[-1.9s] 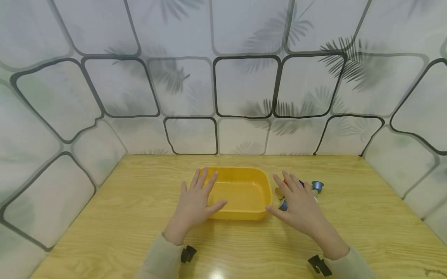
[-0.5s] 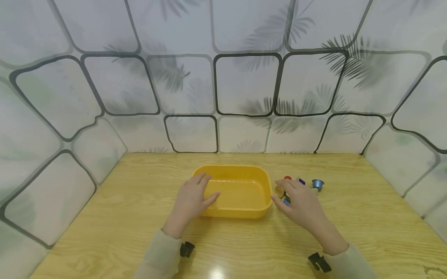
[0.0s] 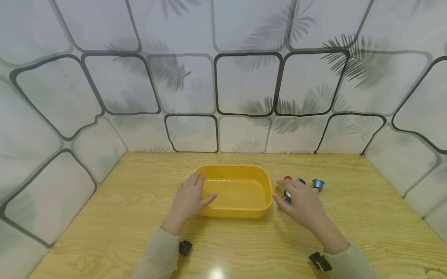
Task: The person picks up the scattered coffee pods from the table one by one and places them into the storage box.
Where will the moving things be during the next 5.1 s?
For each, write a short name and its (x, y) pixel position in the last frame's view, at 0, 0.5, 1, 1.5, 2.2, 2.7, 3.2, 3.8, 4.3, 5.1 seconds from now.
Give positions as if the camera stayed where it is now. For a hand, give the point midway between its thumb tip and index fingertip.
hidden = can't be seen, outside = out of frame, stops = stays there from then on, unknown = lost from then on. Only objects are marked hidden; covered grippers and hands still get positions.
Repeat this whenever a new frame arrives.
right hand: (274, 189) (275, 189) (276, 188) (280, 188) (289, 193) (292, 196) (295, 197) (296, 201) (296, 204) (297, 208)

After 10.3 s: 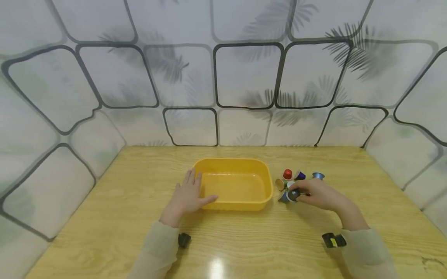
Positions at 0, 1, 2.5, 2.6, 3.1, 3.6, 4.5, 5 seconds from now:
dark gray coffee pod: (293, 195) (266, 181) (211, 187) (209, 189) (208, 192) stops
right hand: (292, 194) (265, 181) (209, 188) (207, 189) (204, 193) stops

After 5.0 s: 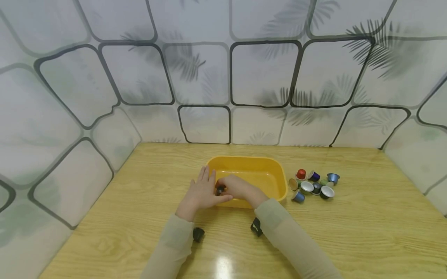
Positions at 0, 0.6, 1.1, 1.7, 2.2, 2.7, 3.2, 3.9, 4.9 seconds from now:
right hand: (217, 192) (216, 186) (221, 183) (235, 183) (249, 183) (262, 184) (268, 180) (276, 177) (278, 175)

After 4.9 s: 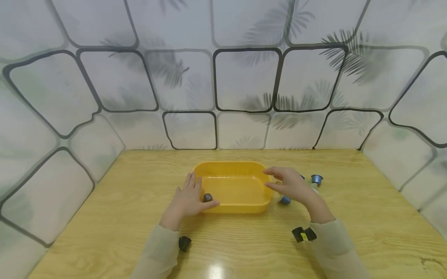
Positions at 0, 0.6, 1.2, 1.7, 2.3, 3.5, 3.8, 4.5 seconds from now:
right hand: (263, 178) (273, 173) (283, 171) (297, 174) (302, 177) (306, 181) (306, 182) (307, 186)

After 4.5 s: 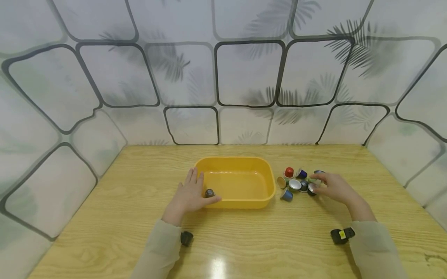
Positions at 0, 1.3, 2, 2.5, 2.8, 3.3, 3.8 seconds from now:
black coffee pod with white interior: (313, 190) (314, 194) (312, 195) (312, 195) (312, 187) (312, 182) (299, 179)
right hand: (310, 182) (309, 194) (309, 197) (309, 196) (310, 188) (310, 181) (297, 179)

